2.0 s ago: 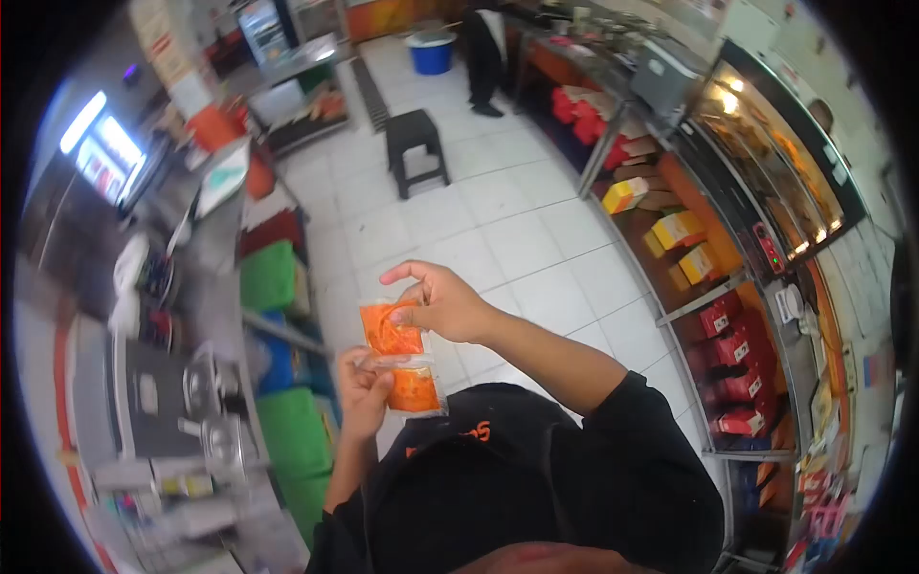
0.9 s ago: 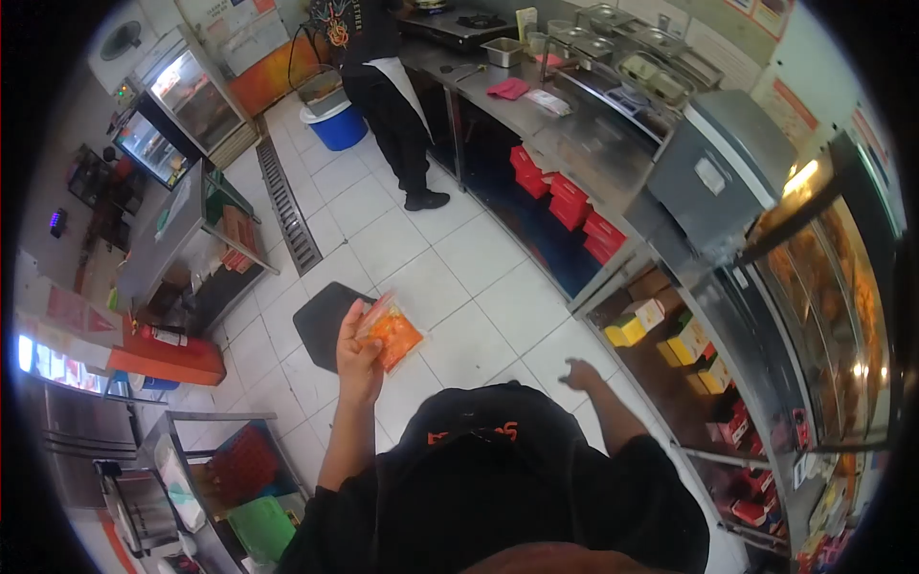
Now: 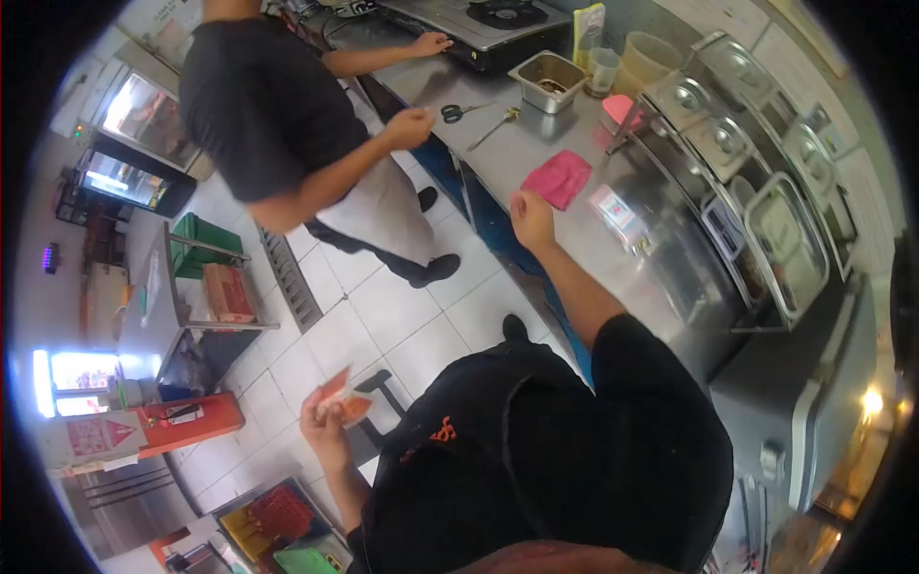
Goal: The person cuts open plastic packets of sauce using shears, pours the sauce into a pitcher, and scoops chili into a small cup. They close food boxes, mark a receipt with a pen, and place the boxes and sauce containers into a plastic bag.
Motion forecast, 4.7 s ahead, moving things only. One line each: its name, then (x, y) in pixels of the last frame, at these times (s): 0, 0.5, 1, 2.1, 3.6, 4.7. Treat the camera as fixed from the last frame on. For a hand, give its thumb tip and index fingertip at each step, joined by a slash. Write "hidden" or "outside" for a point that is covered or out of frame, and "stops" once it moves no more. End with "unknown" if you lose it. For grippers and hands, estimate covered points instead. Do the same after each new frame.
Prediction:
orange sauce packet: (333, 385) (379, 339) (400, 307) (422, 149) (501, 185) outside
orange sauce packet: (352, 409) (394, 387) (415, 352) (451, 215) (517, 254) outside
black-handled scissors: (461, 110) (464, 103) (472, 111) (559, 155) (544, 218) hidden
left hand: (338, 399)/(323, 384) (386, 355)/(369, 344) (405, 317)/(388, 308) (448, 192)/(421, 152) (526, 248)/(487, 177) outside
right hand: (515, 197)/(515, 190) (450, 109)/(449, 103) (477, 111)/(472, 108) (567, 180)/(542, 153) (538, 247)/(494, 199) outside

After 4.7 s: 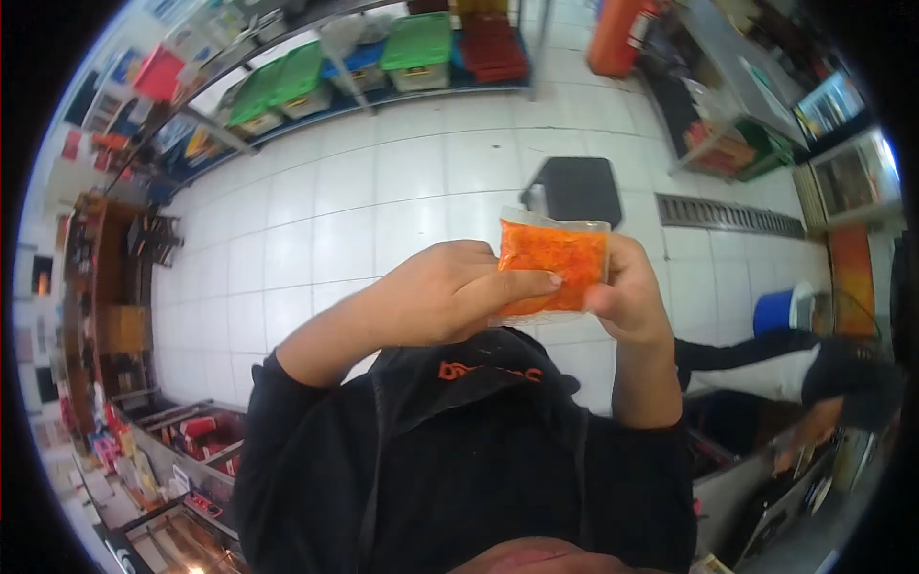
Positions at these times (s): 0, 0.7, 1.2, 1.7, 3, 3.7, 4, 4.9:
orange sauce packet: (553, 265) (246, 70) (218, 54) (215, 38) (190, 78) stops
orange sauce packet: (520, 309) (232, 149) (192, 113) (180, 72) (177, 96) stops
left hand: (505, 316)/(546, 278) (214, 139)/(225, 129) (182, 106)/(179, 105) (172, 67)/(169, 66) (182, 149)/(182, 150) (184, 159)/(184, 163) stops
right hand: (598, 264)/(558, 234) (243, 63)/(242, 66) (217, 50)/(220, 50) (215, 34)/(218, 32) (190, 75)/(192, 76) stops

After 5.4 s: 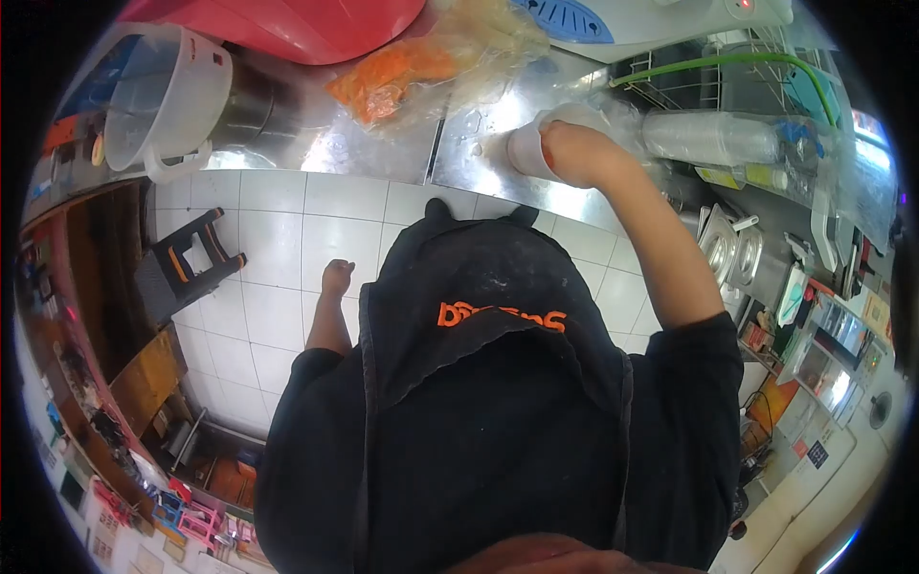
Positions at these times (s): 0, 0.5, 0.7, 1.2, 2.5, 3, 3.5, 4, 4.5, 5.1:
orange sauce packet: (547, 146) (549, 150) (563, 151) hidden (556, 156) (576, 142) (600, 126) (678, 106) (356, 249) (247, 408)
left hand: (355, 264)/(347, 260) (354, 262)/(347, 262) (356, 263)/(350, 263) (354, 262)/(347, 262) (358, 264)/(351, 263) (361, 266)/(354, 265) (358, 267)/(350, 264) (358, 233)/(348, 227) (349, 466)/(322, 446) (263, 524)/(263, 519)
right hand: (567, 155)/(555, 149) (566, 157)/(552, 149) (593, 155)/(573, 140) (555, 157)/(543, 151) (567, 153)/(562, 149) (563, 151)/(553, 141) (618, 146)/(600, 130) (746, 185)/(755, 177) (325, 472)/(314, 475) (255, 526)/(256, 524)

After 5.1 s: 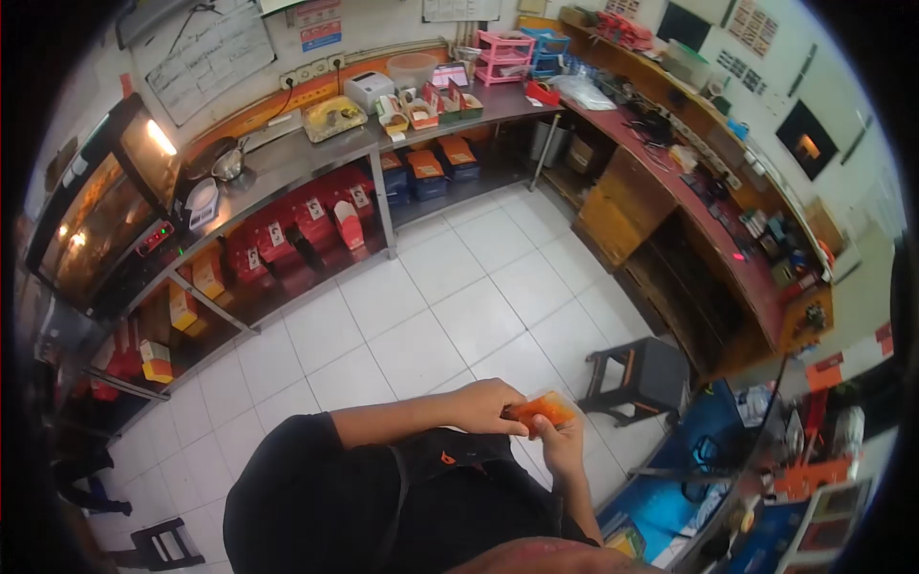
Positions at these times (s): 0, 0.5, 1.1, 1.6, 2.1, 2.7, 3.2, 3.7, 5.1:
orange sauce packet: (544, 413) (546, 185) (468, 133) (454, 158) (454, 158) (454, 158) hidden hidden hidden
red food box: (468, 105) (468, 105) (468, 105) (468, 105) (479, 101) (496, 103) (498, 101) (502, 102) (505, 98)
left hand: (520, 423)/(516, 414) (454, 273)/(451, 268) (439, 132)/(436, 135) (473, 98)/(466, 93) (473, 83)/(472, 83) (479, 81)/(479, 84) (501, 95)/(487, 90) (504, 93)/(490, 89) (514, 95)/(506, 87)
right hand: (535, 411)/(531, 408) (546, 141)/(544, 140) (469, 77)/(466, 79) (553, 124)/(555, 133) (511, 79)/(506, 76) (496, 77)/(494, 78) (508, 87)/(503, 86) (518, 96)/(506, 87) (544, 77)/(542, 73)

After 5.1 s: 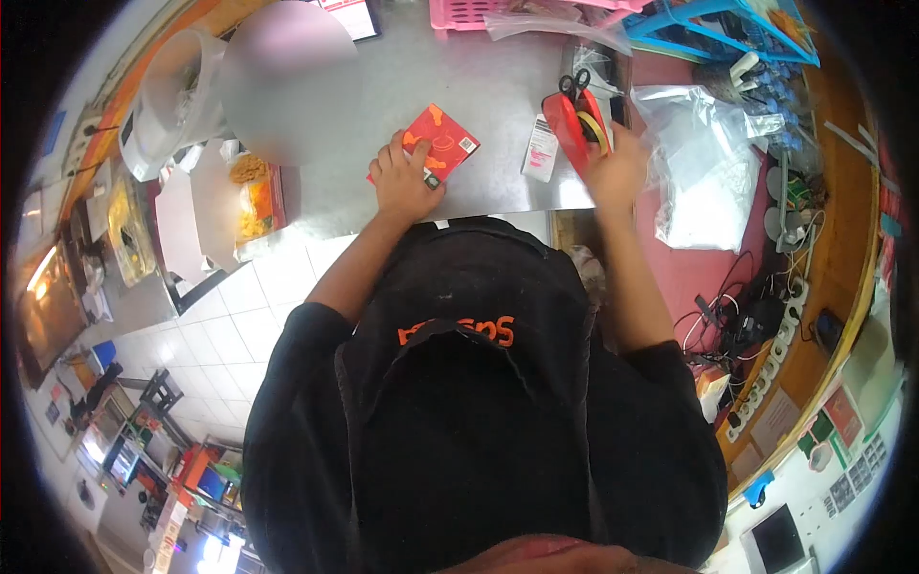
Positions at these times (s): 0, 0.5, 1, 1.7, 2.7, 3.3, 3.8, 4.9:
red food box: (431, 149) (455, 145) (463, 141) (460, 149) (438, 137) (438, 137) (437, 140) (420, 139)
white paper receipt: (540, 151) (540, 151) (540, 151) (540, 151) (543, 128) (428, 139) (421, 142) (410, 148)
left hand: (439, 178)/(431, 137) (465, 178)/(456, 134) (475, 176)/(458, 126) (462, 161)/(441, 119) (547, 151)/(540, 111) (433, 153)/(427, 134) (421, 159)/(413, 119) (326, 210)/(293, 199)
right hand: (600, 142)/(610, 120) (627, 193)/(626, 202) (495, 167)/(501, 173) (500, 167)/(500, 170) (596, 171)/(618, 152) (626, 181)/(629, 187) (645, 194)/(649, 198) (430, 170)/(396, 107)

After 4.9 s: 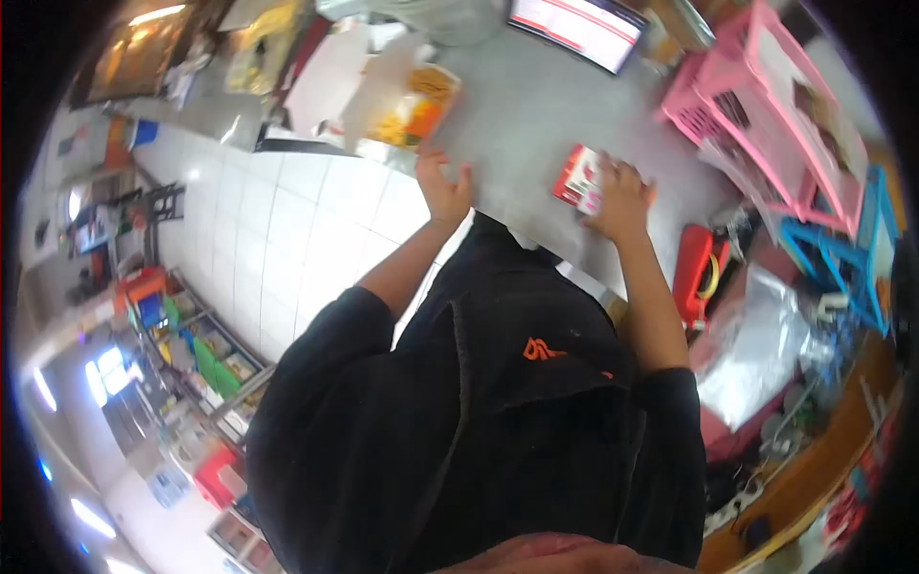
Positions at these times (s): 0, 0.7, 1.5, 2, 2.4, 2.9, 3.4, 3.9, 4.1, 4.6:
red food box: (596, 184) (659, 208) stops
red food box: (415, 109) (472, 159) (507, 157) (510, 159) (491, 162) (496, 166) (494, 163) (489, 166) (494, 170) (549, 186)
white paper receipt: (590, 187) (660, 200) stops
left hand: (486, 176)/(464, 144) (419, 148)/(407, 146) (447, 152)/(469, 125) (475, 139)/(478, 111) (455, 157)/(471, 119) (456, 170)/(491, 125) (475, 185)/(509, 144) (468, 198)/(508, 160) (481, 192)/(515, 168) (543, 215)/(564, 183)
right hand: (589, 215)/(607, 149) (548, 153)/(567, 117) (544, 179)/(548, 165) (551, 167)/(562, 149) (493, 200)/(542, 155) (496, 210)/(550, 161) (502, 199)/(521, 139) (499, 205)/(515, 140) (512, 202)/(515, 142) (711, 304)/(721, 305)

